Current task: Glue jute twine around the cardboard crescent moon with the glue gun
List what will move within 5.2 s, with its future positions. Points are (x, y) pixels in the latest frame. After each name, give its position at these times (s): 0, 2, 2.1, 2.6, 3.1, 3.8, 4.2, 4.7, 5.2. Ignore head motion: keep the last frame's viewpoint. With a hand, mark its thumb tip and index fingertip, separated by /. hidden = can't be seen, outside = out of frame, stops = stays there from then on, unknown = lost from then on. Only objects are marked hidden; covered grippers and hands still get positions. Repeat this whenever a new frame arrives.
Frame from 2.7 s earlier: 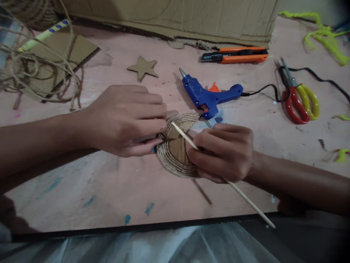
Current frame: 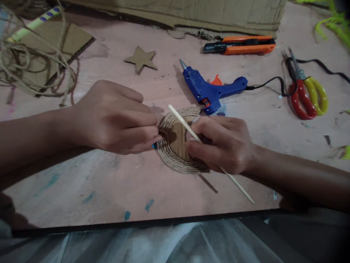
wooden stick: (205, 146) (323, 134) stops
blue hot glue gun: (209, 91) (209, 91) (209, 91) (228, 76) (258, 147) (218, 157) (207, 158) stops
twine-covered cardboard crescent moon: (172, 141) (170, 141) (169, 142) (159, 145) (159, 143) (159, 144) (158, 145) (159, 149) (159, 149)
jute twine strand: (164, 133) (163, 120) (162, 121) (164, 112) (163, 113) (159, 122) (153, 127) stops
left hand: (157, 136)/(143, 134) (162, 143)/(154, 125) (158, 145)/(152, 127) (149, 126)/(139, 124) (155, 109)/(168, 106) (158, 119)/(158, 121) (162, 128)/(148, 133) (163, 136)/(149, 135) (168, 134)/(153, 135)
right hand: (187, 141)/(184, 147) (297, 66)/(276, 72) (259, 76)/(242, 63) (224, 99)/(220, 81) (235, 140)/(224, 129) (221, 160)/(209, 142) (210, 147)/(200, 142) (207, 144)/(202, 144) (204, 145)/(198, 141)

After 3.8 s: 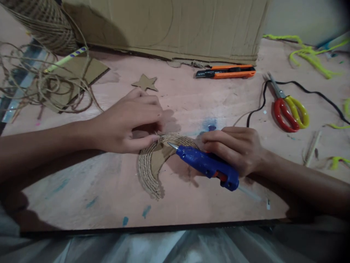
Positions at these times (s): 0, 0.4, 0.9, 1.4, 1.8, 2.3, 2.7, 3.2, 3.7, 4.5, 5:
blue hot glue gun: (208, 164) (198, 166) (197, 167) (197, 167) (200, 165) (197, 168) (197, 168) (197, 168) (197, 167) stops
jute twine strand: (158, 134) (153, 138) (150, 139) (151, 137) (151, 137) (151, 139) stops
left hand: (157, 131)/(157, 133) (160, 139)/(148, 143) (161, 146)/(149, 145) (165, 145)/(152, 145) (166, 146)/(152, 144) (167, 146)/(152, 144) (164, 145)/(152, 144) (164, 149)/(151, 142) stops
right hand: (211, 167)/(201, 152) (201, 156)/(194, 152) (199, 153)/(196, 154) (196, 154)/(192, 150) (200, 157)/(195, 150) (196, 151)/(195, 152) (194, 150)/(195, 151) (194, 150)/(193, 151) (192, 151)/(194, 150) (194, 150)/(194, 151) (194, 149)/(197, 149)

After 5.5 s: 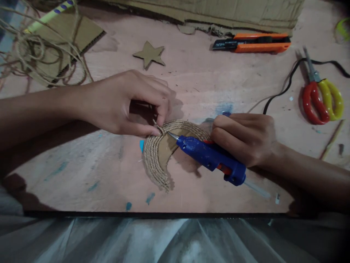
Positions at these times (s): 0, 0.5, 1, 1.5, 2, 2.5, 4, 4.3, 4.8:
blue hot glue gun: (212, 156) (212, 155) (214, 155) (215, 155) (217, 155) (218, 155) (223, 153) (225, 154) (227, 154)
left hand: (170, 134)/(156, 126) (174, 136)/(156, 127) (170, 134)/(155, 128) (174, 136)/(156, 128) (175, 136)/(155, 127) (174, 136)/(156, 127) (176, 135)/(156, 127) (177, 136)/(157, 127) (172, 135)/(156, 126)
right hand: (206, 139)/(209, 141) (206, 136)/(207, 138) (208, 138)/(209, 140) (206, 137)/(210, 139) (207, 136)/(213, 140) (211, 140)/(215, 142) (222, 159)/(222, 142) (223, 158)/(223, 144) (221, 146)/(225, 143)

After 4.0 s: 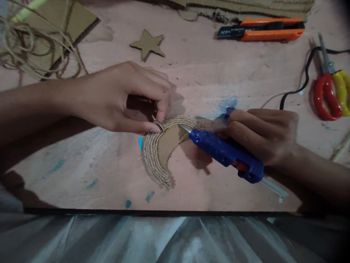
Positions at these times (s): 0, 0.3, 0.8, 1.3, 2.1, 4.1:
blue hot glue gun: (226, 151) (228, 151) (230, 152) (231, 153) (235, 156) hidden
right hand: (226, 157)/(225, 139) (227, 156)/(227, 141) (225, 144)/(228, 140) (224, 136)/(231, 143) (228, 137)/(234, 147) unknown

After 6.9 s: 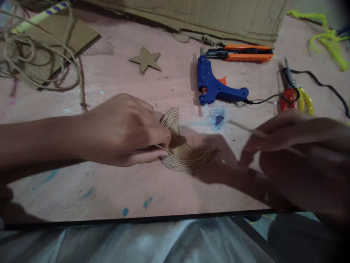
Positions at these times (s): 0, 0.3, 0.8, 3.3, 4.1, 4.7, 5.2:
wooden stick: (282, 145) (250, 156) (244, 155) (259, 170) (252, 153) (249, 154) (247, 152)
twine-covered cardboard crescent moon: (179, 153) (176, 153) (175, 151) (185, 149) (184, 153) stops
jute twine strand: (162, 148) (158, 145) (153, 132) (164, 141) (163, 139) (158, 136) (159, 135)
left hand: (169, 150)/(159, 149) (168, 147)/(159, 149) (169, 139)/(157, 141) (163, 147)/(160, 143) (165, 138)/(163, 142) (165, 138)/(163, 141) (167, 136)/(166, 138)
right hand: (270, 137)/(237, 151) (212, 146)/(201, 168) (208, 150)/(193, 165) (220, 165)/(201, 163) (208, 146)/(196, 162) (200, 149)/(192, 165) (202, 144)/(191, 158)

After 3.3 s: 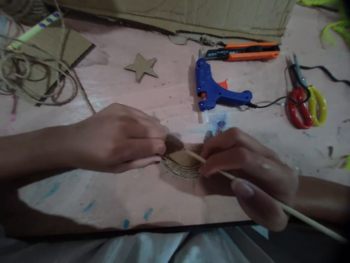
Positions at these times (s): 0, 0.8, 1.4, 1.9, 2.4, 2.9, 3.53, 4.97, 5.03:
wooden stick: (262, 194) (255, 174) (253, 176) (251, 174) (250, 168) stops
jute twine strand: (163, 151) (162, 150) (156, 147) (157, 146) (163, 149) (165, 148) (164, 147) hidden hidden
left hand: (162, 159)/(159, 153) (164, 149)/(162, 153) (164, 149)/(162, 152) (165, 147)/(164, 149) (164, 151)/(160, 147) (166, 151)/(163, 146) (162, 147)/(163, 146) unknown
right hand: (220, 185)/(200, 181) (209, 158)/(195, 176) (200, 161)/(191, 178) (201, 157)/(190, 172) (203, 153)/(193, 166) (204, 157)/(192, 173) (197, 157)/(194, 177) (196, 153)/(187, 166) (196, 151)/(187, 165)

